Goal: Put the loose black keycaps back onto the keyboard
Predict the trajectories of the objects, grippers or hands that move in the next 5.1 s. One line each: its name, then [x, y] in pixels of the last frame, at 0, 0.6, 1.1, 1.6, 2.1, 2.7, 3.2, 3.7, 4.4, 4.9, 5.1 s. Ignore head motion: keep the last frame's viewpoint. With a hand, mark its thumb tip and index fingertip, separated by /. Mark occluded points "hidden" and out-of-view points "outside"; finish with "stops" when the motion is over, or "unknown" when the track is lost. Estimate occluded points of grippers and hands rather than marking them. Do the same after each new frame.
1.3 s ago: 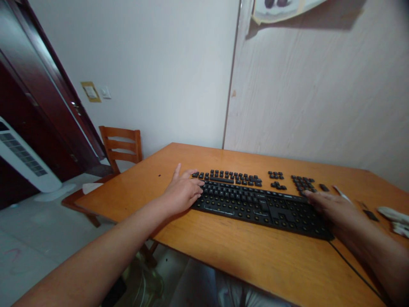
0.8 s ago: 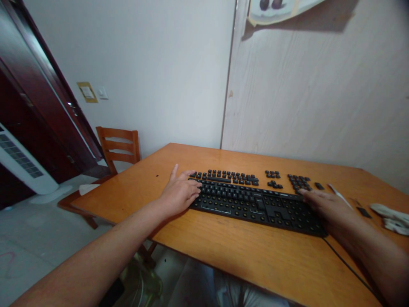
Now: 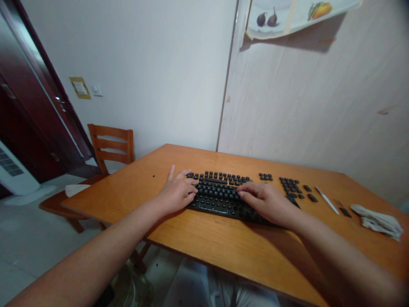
left hand: [194, 194]/[199, 196] [194, 194]/[196, 194] [193, 194]/[195, 193] [193, 194]/[195, 194] [193, 194]/[195, 194] [197, 184]/[199, 182] [198, 182]/[203, 173] [196, 185]/[201, 177] [195, 191]/[202, 180] [194, 194]/[200, 183] [194, 194]/[200, 183]
right hand: [242, 194]/[239, 195] [198, 207]/[197, 194] [197, 208]/[197, 194] [196, 211]/[197, 194] [195, 212]/[197, 195] [195, 212]/[199, 195] [195, 214]/[199, 194] [196, 209]/[199, 191] [198, 216]/[200, 196] [195, 218]/[197, 196] [194, 218]/[197, 196]

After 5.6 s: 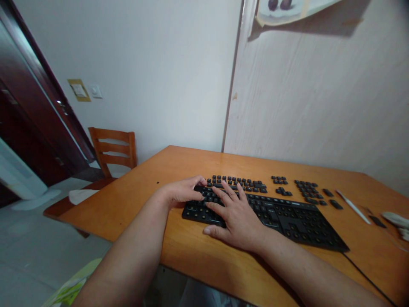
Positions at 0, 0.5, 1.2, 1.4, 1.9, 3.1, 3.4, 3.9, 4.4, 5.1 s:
left hand: [201, 199]/[208, 188] [199, 199]/[207, 188] [200, 198]/[207, 189] [200, 199]/[207, 189] [201, 198]/[208, 189] [203, 196]/[208, 188] [205, 194]/[207, 188] [206, 181]/[204, 184] [201, 178]/[201, 180] [201, 178]/[201, 182]
right hand: [207, 234]/[207, 206] [206, 234]/[206, 207] [205, 233]/[206, 206] [205, 234]/[205, 207] [206, 232]/[206, 205] [224, 200]/[223, 189] [234, 189]/[233, 186] [229, 175]/[228, 177] [216, 176]/[217, 175] [215, 178]/[215, 177]

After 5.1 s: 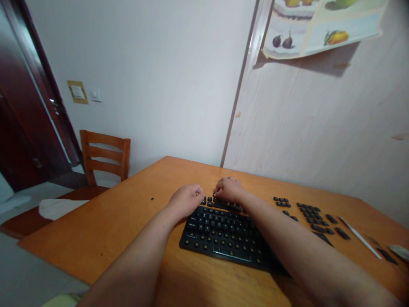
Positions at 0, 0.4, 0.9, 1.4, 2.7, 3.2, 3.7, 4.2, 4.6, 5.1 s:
small black keycap: [215, 194] [214, 192] [215, 192] [215, 192] [215, 192] [221, 203] [218, 226] [215, 228] stops
left hand: [202, 196]/[202, 200] [202, 196]/[202, 200] [202, 197]/[202, 200] [203, 196]/[202, 200] [202, 197]/[202, 201] [203, 198]/[204, 200] [208, 203]/[207, 206] [208, 211]/[209, 200] [207, 213]/[208, 202] [212, 221]/[211, 198]
right hand: [216, 196]/[216, 194] [217, 194]/[217, 194] [216, 191]/[218, 193] [216, 195]/[217, 195] [217, 194]/[218, 194] [223, 206]/[223, 205] [220, 230]/[220, 228] [218, 233]/[219, 233] [217, 233]/[220, 235] [217, 234]/[220, 236]

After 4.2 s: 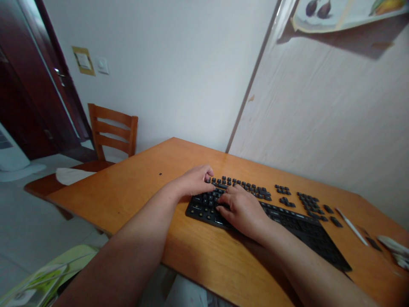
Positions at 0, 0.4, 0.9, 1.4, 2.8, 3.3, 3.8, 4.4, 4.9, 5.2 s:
left hand: [212, 188]/[213, 180] [211, 191]/[212, 181] [215, 198]/[215, 178] [217, 202]/[218, 178] [215, 203]/[217, 177] [214, 204]/[218, 177] [211, 195]/[218, 176] [210, 194]/[216, 175] [210, 192]/[216, 173] [210, 189]/[216, 172]
right hand: [220, 208]/[221, 208] [219, 208]/[221, 210] [219, 208]/[221, 211] [224, 212]/[221, 212] [223, 218]/[219, 213] [222, 218]/[218, 215] [228, 212]/[223, 214] stops

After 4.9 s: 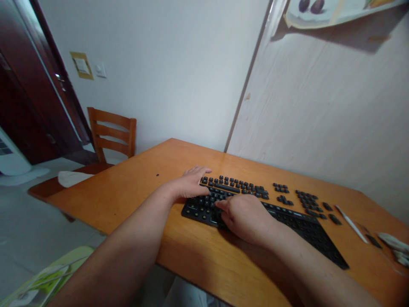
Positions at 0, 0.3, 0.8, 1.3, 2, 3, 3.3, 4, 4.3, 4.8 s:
small black keycap: [221, 177] [221, 177] [221, 177] [221, 177] [220, 176] [220, 175] [224, 194] [218, 204] stops
left hand: [207, 192]/[212, 173] [206, 189]/[212, 172] [206, 177]/[208, 166] [203, 168]/[203, 168] [201, 166]/[203, 167] [205, 169]/[206, 168] [212, 179]/[211, 172] [216, 198]/[219, 177] [215, 201]/[221, 180] [215, 205]/[222, 183]
right hand: [225, 211]/[218, 213] [223, 213]/[216, 214] [234, 185]/[229, 181] [231, 176]/[230, 176] [223, 179]/[222, 177] [223, 179]/[222, 179] [226, 198]/[226, 197] [221, 209]/[222, 210] [221, 209]/[223, 211] [224, 213]/[223, 215]

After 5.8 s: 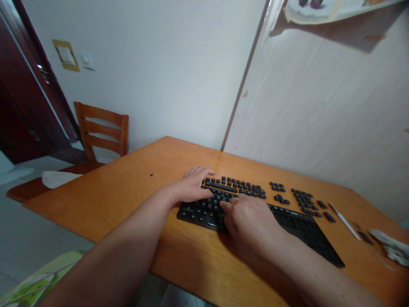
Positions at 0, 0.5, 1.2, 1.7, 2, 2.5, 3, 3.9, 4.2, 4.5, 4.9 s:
small black keycap: [224, 178] [224, 178] [224, 178] [224, 178] [224, 178] [224, 178] [224, 178] [222, 176] [223, 176] [224, 177] [226, 204]
left hand: [209, 195]/[216, 177] [207, 194]/[215, 177] [205, 177]/[207, 167] [200, 149]/[198, 146] [197, 139]/[193, 137] [202, 147]/[199, 148] [196, 147]/[190, 154] [197, 148]/[192, 154] stops
right hand: [227, 214]/[225, 217] [224, 218]/[223, 222] [225, 217]/[219, 218] [227, 216]/[220, 217] [230, 209]/[221, 209] [248, 181]/[243, 181] [231, 178]/[229, 178] [224, 180]/[224, 179] [225, 179]/[225, 179] [226, 179]/[226, 181] [229, 207]/[228, 206]

